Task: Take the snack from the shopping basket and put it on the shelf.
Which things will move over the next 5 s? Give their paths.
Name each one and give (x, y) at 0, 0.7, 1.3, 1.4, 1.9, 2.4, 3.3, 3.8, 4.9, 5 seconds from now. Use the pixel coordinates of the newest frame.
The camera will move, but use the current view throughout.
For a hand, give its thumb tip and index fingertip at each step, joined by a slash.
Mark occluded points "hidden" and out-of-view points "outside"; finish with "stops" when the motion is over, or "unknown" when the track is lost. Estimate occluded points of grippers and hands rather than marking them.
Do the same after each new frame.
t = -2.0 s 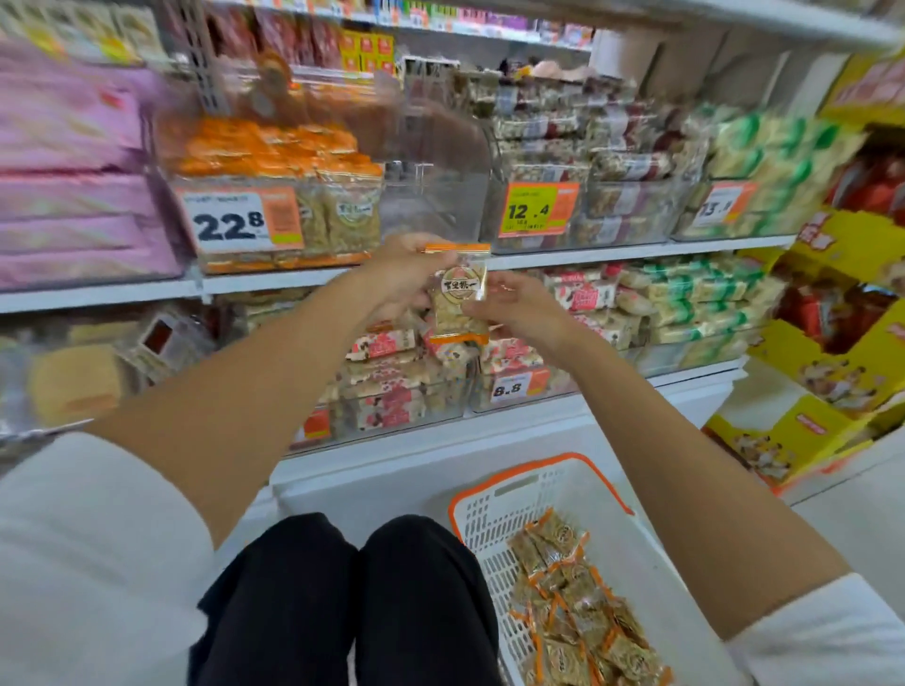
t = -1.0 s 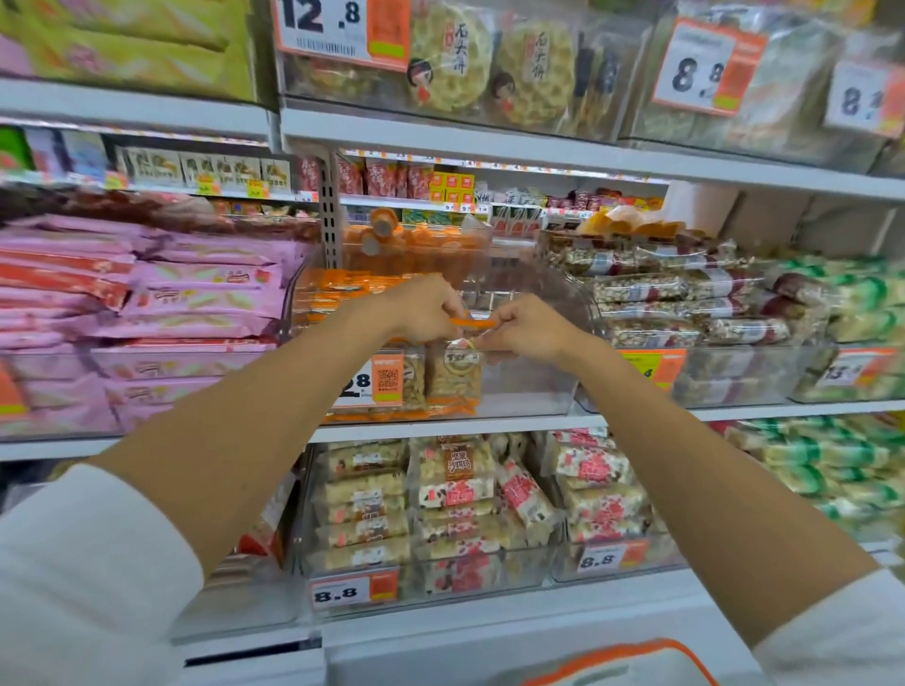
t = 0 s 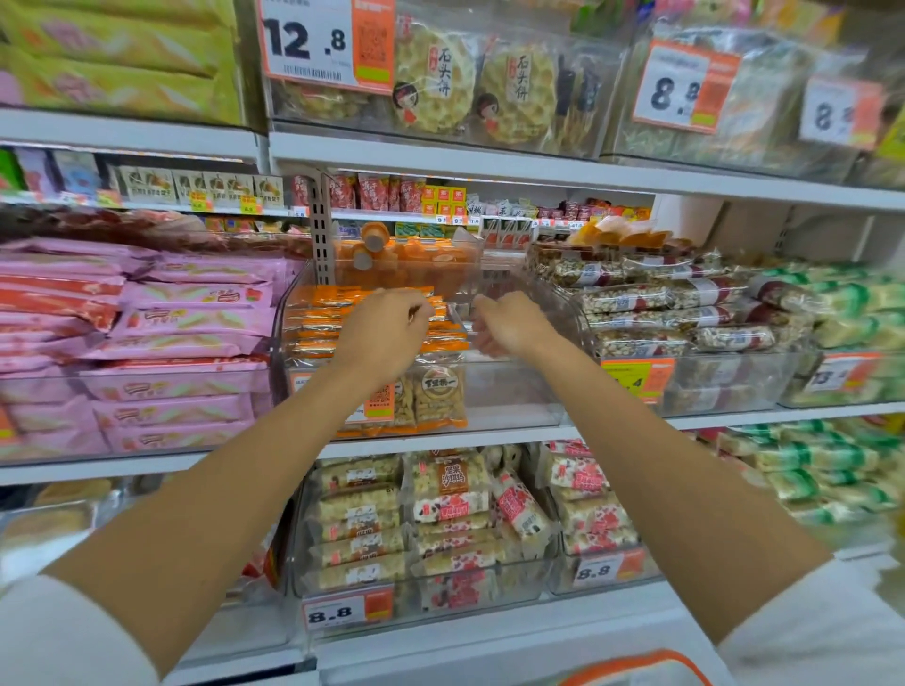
orange-edged clear snack packet: hidden hidden hidden hidden outside outside (582, 349) (470, 283) (453, 316) (454, 315)
left hand: (422, 307)/(418, 331) (643, 630)/(647, 652) outside outside outside outside (563, 322)/(561, 340) (463, 267)/(442, 276) (434, 286)/(435, 287) (438, 278)/(437, 283)
right hand: (478, 298)/(478, 335) (667, 639)/(667, 664) outside outside outside outside (577, 367)/(599, 356) (483, 283)/(491, 282) (474, 335)/(475, 327) (479, 326)/(482, 321)

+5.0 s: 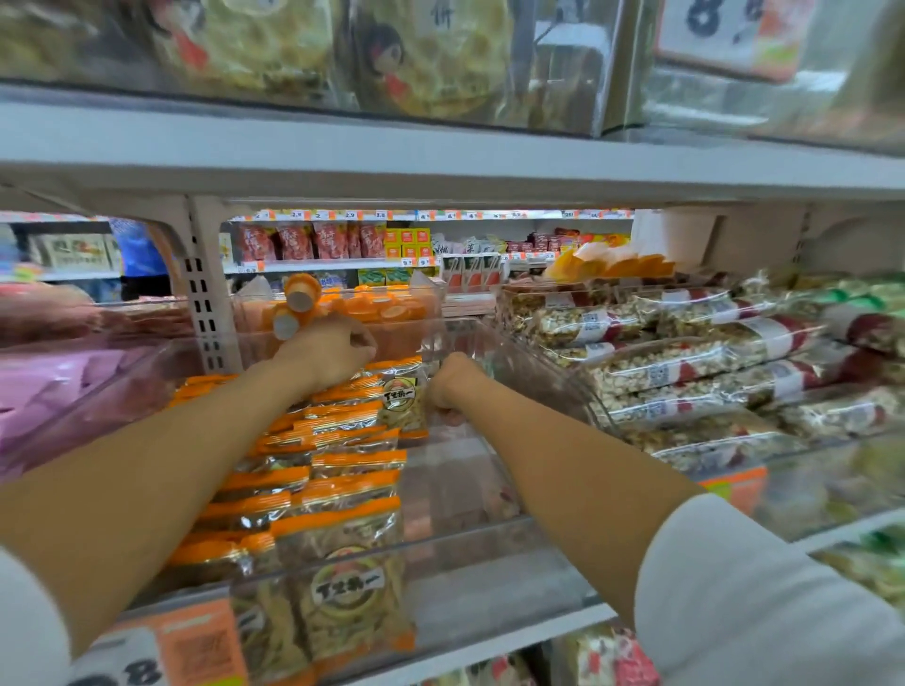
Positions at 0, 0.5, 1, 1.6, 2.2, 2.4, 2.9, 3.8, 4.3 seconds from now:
orange-edged clear snack packet: outside outside outside outside outside outside outside (685, 539) (443, 342)
left hand: (373, 345)/(374, 351) (499, 379)/(510, 402) outside outside outside outside outside (689, 543)/(649, 503) (436, 343)/(428, 337)
right hand: (440, 406)/(443, 400) (541, 441)/(539, 431) outside outside outside outside outside (703, 628)/(749, 650) (445, 347)/(455, 333)

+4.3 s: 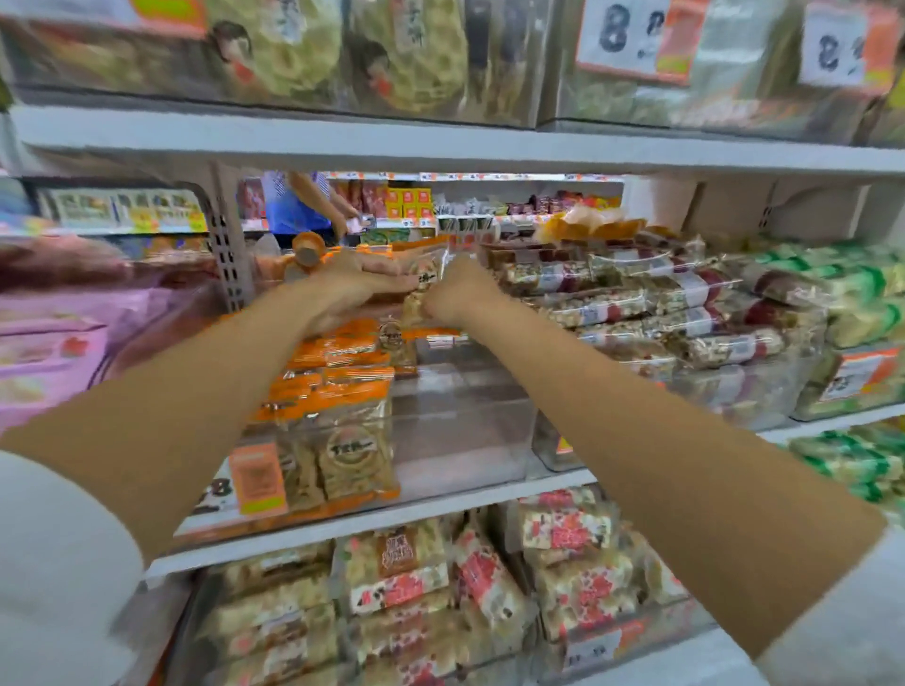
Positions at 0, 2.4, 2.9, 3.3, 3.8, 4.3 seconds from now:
orange-edged clear snack packet: (428, 290) hidden (399, 341) stops
left hand: (420, 289)/(415, 284) (326, 286)/(339, 304) (334, 281)/(348, 304) (431, 336)/(435, 363) outside outside

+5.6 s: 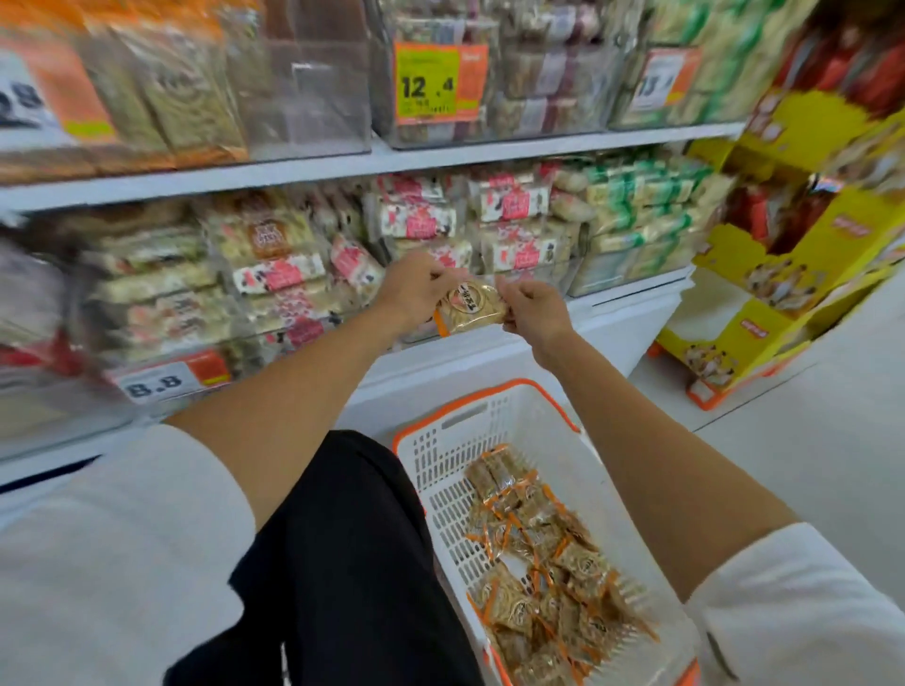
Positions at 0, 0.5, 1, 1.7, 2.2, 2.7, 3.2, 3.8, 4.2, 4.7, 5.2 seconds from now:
orange-edged clear snack packet: (471, 304) (372, 141) outside (252, 59) (247, 57) (233, 27) stops
left hand: (467, 268)/(431, 294) (363, 95)/(346, 89) outside (234, 9)/(237, 15) (222, 5)/(228, 17) outside (373, 134)/(370, 126) (471, 428)/(471, 430) (473, 483)/(477, 489) (481, 477)/(484, 480) (473, 467)/(475, 472)
right hand: (499, 279)/(503, 308) (406, 144)/(410, 182) outside (272, 86)/(277, 83) (290, 85)/(271, 75) (261, 6)/(254, 10) (384, 165)/(383, 159) (496, 447)/(493, 446) (513, 568)/(511, 566) (515, 613)/(513, 614) (504, 629)/(511, 614)

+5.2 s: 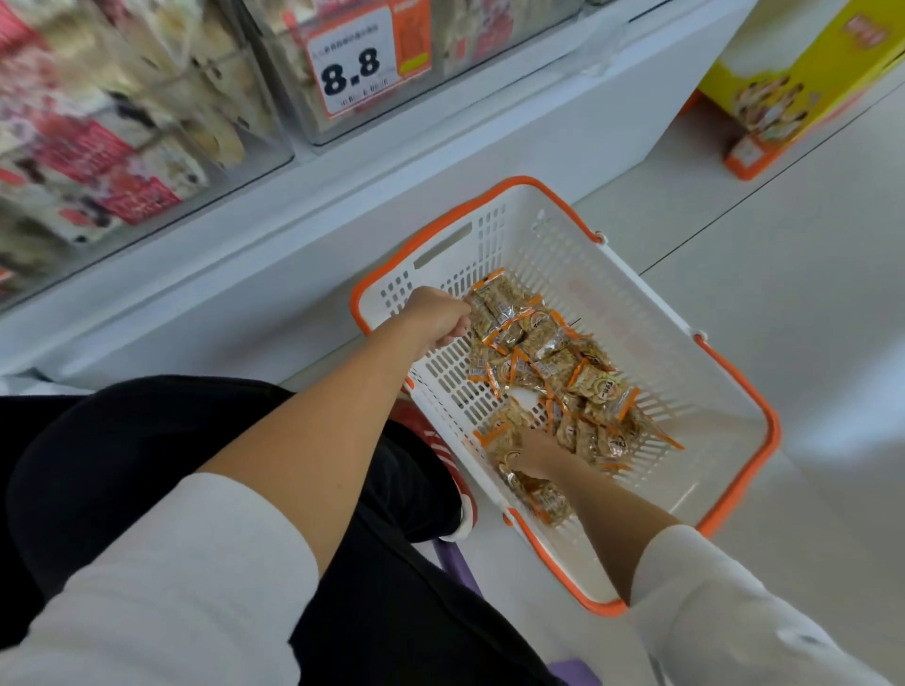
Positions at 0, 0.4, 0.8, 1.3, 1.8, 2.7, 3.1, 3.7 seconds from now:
orange-edged clear snack packet: hidden (526, 464) (493, 350) outside hidden hidden hidden hidden
left hand: (463, 315)/(466, 320) (472, 316)/(473, 320) (475, 308)/(483, 293) outside unknown
right hand: (519, 462)/(524, 444) (513, 463)/(522, 437) (505, 354)/(502, 337) outside unknown

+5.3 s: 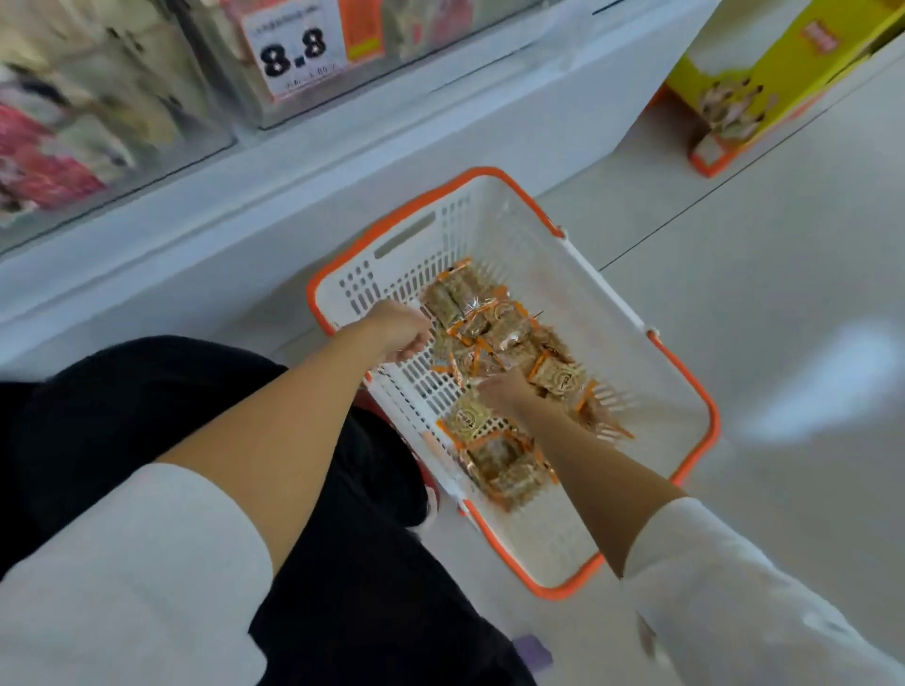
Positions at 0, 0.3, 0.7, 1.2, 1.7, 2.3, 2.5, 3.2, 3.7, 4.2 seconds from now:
orange-edged clear snack packet: (467, 416) (467, 420) (453, 369) (400, 142) outside hidden hidden hidden hidden hidden
left hand: (421, 339)/(427, 340) (433, 337)/(442, 334) (416, 316)/(420, 319) (366, 152)/(371, 123) outside unknown
right hand: (482, 391)/(485, 394) (479, 423)/(489, 404) (461, 386)/(468, 386) (417, 175)/(431, 153) outside unknown

